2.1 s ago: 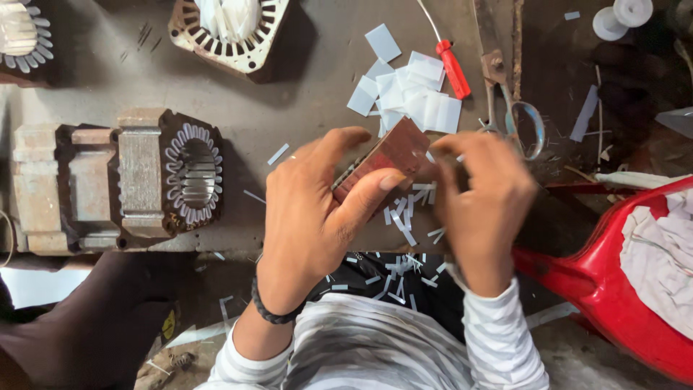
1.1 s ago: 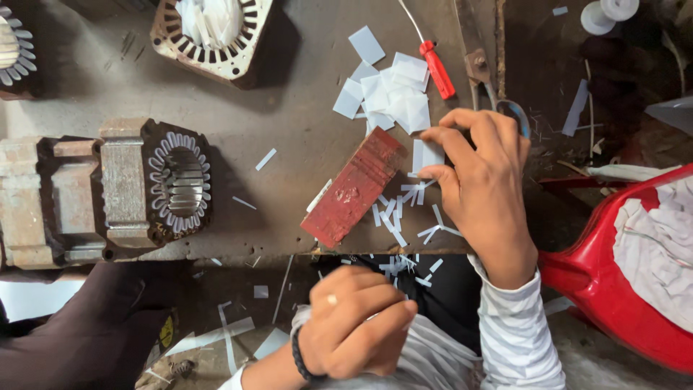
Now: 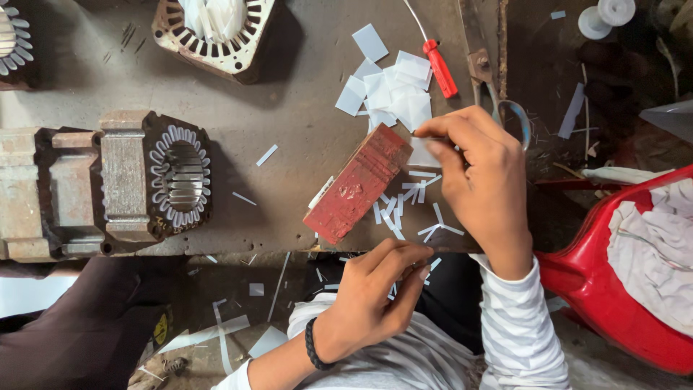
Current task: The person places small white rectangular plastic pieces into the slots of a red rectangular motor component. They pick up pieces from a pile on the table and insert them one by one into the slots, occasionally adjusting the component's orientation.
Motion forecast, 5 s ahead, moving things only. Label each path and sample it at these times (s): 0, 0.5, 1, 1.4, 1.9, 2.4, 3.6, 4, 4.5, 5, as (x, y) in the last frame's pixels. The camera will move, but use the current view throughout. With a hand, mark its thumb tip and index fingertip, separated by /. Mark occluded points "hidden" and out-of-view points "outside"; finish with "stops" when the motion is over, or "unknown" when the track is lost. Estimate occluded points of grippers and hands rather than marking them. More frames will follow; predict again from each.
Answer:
red motor stator core: (358, 183) (358, 183) (358, 183) (358, 183) (358, 183) hidden hidden (379, 170) (360, 179) (360, 179)
white rectangular plastic piece: (426, 152) (448, 151) (432, 256) (430, 271) (430, 241) hidden hidden hidden hidden hidden
white rectangular plastic piece: (415, 155) (415, 155) (415, 155) (415, 155) (415, 155) (415, 155) (415, 155) (415, 155) (429, 189) (424, 243)
left hand: (422, 271)/(426, 253) (426, 270)/(421, 241) (427, 264)/(422, 252) (420, 274)/(424, 275) (413, 275)/(407, 234) (402, 164)/(408, 142) (383, 165)/(391, 142) (410, 156)/(416, 137) (405, 292)/(404, 270) (408, 268)/(404, 253)
right hand: (435, 140)/(426, 127) (464, 136)/(460, 113) (437, 245)/(448, 241) (449, 257)/(445, 260) (438, 238)/(447, 226) (390, 206)/(396, 198) (376, 176)/(399, 170) (409, 181)/(432, 141) (438, 190)/(442, 186) (433, 239)/(440, 242)

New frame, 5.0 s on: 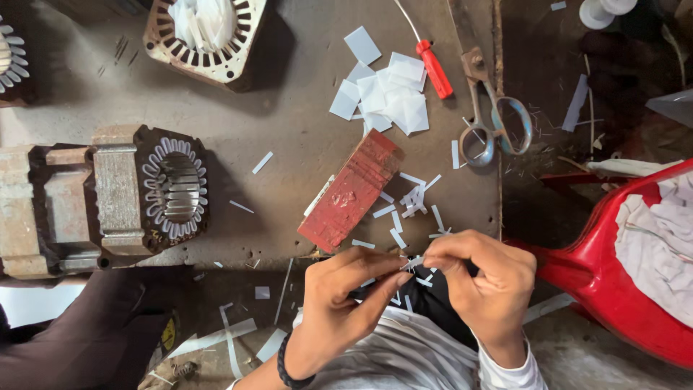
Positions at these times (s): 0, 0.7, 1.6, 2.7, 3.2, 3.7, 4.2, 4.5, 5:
red motor stator core: (351, 190) (351, 190) (344, 180) (339, 177) (354, 190) (347, 194) stops
white rectangular plastic piece: (414, 262) (391, 239) (373, 199) hidden hidden hidden hidden hidden hidden
white rectangular plastic piece: hidden (414, 114) (414, 114) (414, 114) (411, 112) (426, 181) (406, 265) (398, 279) (385, 219)
left hand: (404, 278)/(400, 264) (334, 260)/(330, 249) (323, 233)/(309, 165) (311, 232)/(312, 167) (334, 243)/(323, 177) (376, 295)/(372, 280) (397, 274)/(393, 258) (382, 283)/(391, 283) (308, 274)/(265, 220)
right hand: (430, 247)/(437, 250) (414, 235)/(409, 223) (377, 206)/(385, 183) (379, 178)/(402, 157) (413, 127)/(401, 84) (451, 167)/(446, 156) (426, 250)/(435, 255) (417, 268)/(409, 261) (397, 218)/(402, 210)

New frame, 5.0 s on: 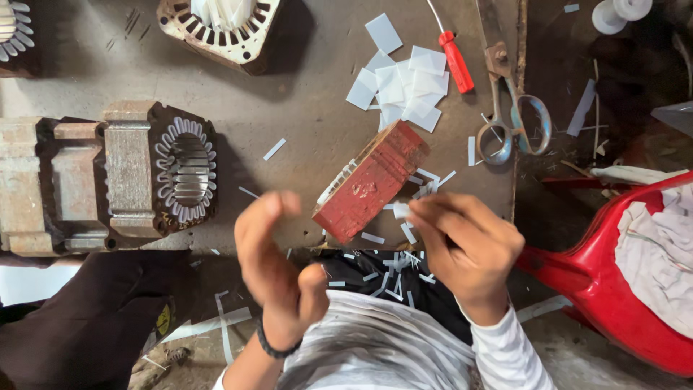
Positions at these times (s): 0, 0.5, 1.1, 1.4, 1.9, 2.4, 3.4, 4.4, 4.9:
red motor stator core: (369, 181) (373, 145) (378, 142) (375, 146) (379, 151) (367, 170) stops
white rectangular plastic piece: (402, 210) (392, 169) (398, 178) (396, 177) hidden hidden hidden hidden hidden
white rectangular plastic piece: (426, 117) (426, 117) (426, 117) (426, 117) (426, 117) (431, 120) (439, 125) (421, 266) (408, 236)
left hand: (325, 259)/(282, 202) (343, 212)/(317, 120) (349, 203)/(331, 117) (339, 205)/(328, 123) (347, 223)/(335, 128) (324, 234)/(322, 102) (275, 277)/(251, 220) (401, 270)/(408, 267) (294, 238)/(302, 223)
right hand: (413, 210)/(419, 201) (408, 173)/(411, 164) (405, 187)/(416, 169) (406, 177)/(420, 161) (393, 159)/(429, 129) (403, 161)/(417, 94) (432, 130)/(448, 127) (438, 255)/(436, 256) (419, 232)/(423, 222)

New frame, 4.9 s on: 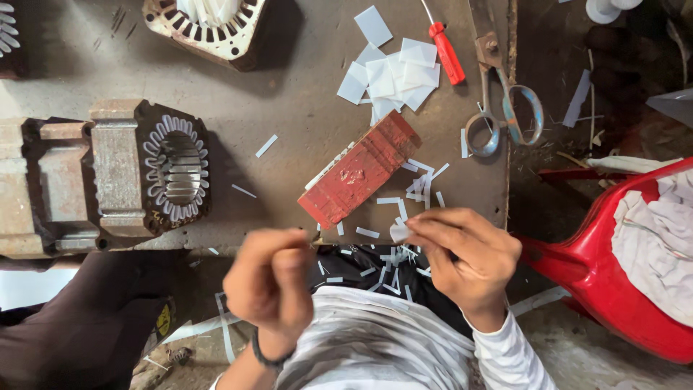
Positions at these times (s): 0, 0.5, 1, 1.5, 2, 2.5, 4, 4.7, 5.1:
red motor stator core: (358, 170) (371, 166) (370, 160) (369, 152) (366, 152) (354, 150) (333, 193) stops
white rectangular plastic piece: (400, 232) (390, 194) (387, 189) (383, 184) (391, 187) (371, 183) hidden hidden hidden
white rectangular plastic piece: (384, 109) (384, 109) (384, 109) hidden hidden hidden (408, 215) (395, 259) (390, 229)
left hand: (287, 238)/(296, 222) (353, 219)/(349, 182) (350, 206)/(349, 174) (348, 189)/(349, 169) (336, 189)/(347, 170) (300, 194)/(330, 176) (404, 263)/(388, 227) (386, 263)/(388, 258) (275, 281)/(271, 236)
right hand: (413, 228)/(416, 219) (402, 196)/(407, 188) (390, 186)/(398, 176) (394, 188)/(399, 178) (385, 199)/(403, 175) (387, 165)/(406, 161) (433, 196)/(416, 185) (421, 255)/(402, 242) (406, 225)/(408, 217)

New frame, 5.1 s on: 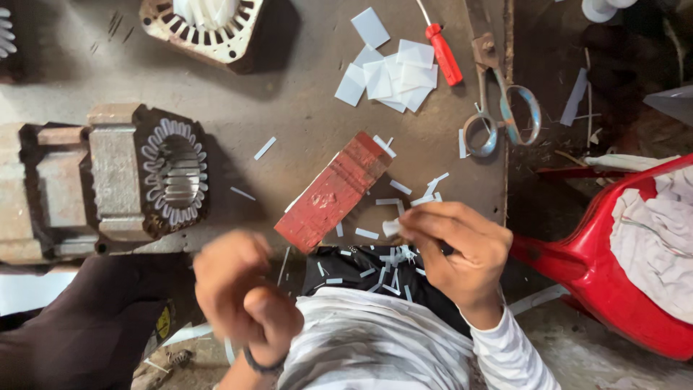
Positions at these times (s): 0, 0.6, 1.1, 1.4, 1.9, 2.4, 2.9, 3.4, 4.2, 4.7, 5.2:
red motor stator core: (332, 192) (378, 145) (386, 132) (388, 135) (387, 144) (387, 144) (386, 145) (385, 144) (387, 147) (386, 150) (381, 142)
white rectangular plastic piece: (391, 227) (395, 198) (399, 170) (406, 181) (415, 185) (400, 176) (413, 167) (413, 162) (412, 166) (410, 164) (396, 169)
left hand: (277, 282)/(272, 237) (355, 154)/(349, 160) (374, 125)/(359, 153) (379, 123)/(362, 153) (376, 122)/(394, 165) (381, 129)/(397, 171) (376, 130)/(387, 171) (368, 133)/(379, 176) (375, 135)/(382, 176) (374, 139)/(386, 179) (349, 129)/(351, 183)
right hand: (407, 224)/(410, 216) (399, 170)/(402, 161) (396, 180)/(413, 159) (404, 174)/(406, 165) (447, 191)/(424, 151) (427, 180)/(411, 143) (404, 172)/(428, 145) (410, 169)/(429, 140) (413, 164)/(422, 141) (431, 163)/(429, 144) (412, 173)/(417, 167)

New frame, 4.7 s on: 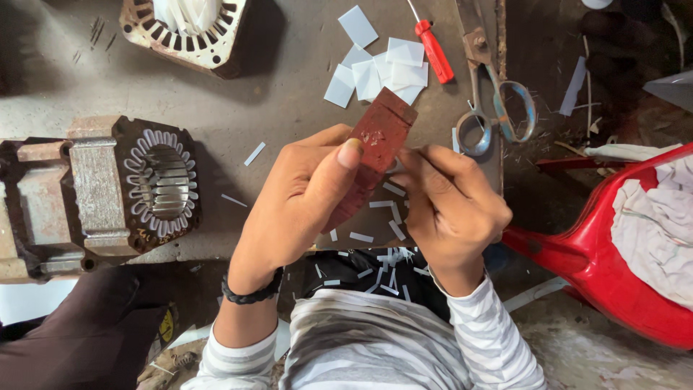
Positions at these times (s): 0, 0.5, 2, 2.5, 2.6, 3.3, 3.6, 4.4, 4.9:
red motor stator core: (370, 152) (364, 144) (360, 136) (364, 139) (370, 137) (363, 133) (352, 155) (340, 173) (340, 173)
white rectangular plastic piece: (393, 166) (380, 171) (371, 168) hidden hidden hidden hidden hidden hidden
left hand: (351, 145)/(368, 183) (325, 135)/(333, 188) (317, 100)/(346, 155) (317, 102)/(336, 134) (334, 106)/(345, 105) (327, 97)/(326, 81) (343, 111)/(293, 74) (211, 234)/(152, 229) (368, 273)/(366, 271)
right hand: (415, 163)/(410, 145) (397, 175)/(401, 168) (383, 163)/(406, 157) (386, 155)/(415, 81) (383, 153)/(421, 62) (419, 152)/(439, 120) (407, 151)/(409, 103) (403, 183)/(409, 143) (412, 158)/(418, 130)

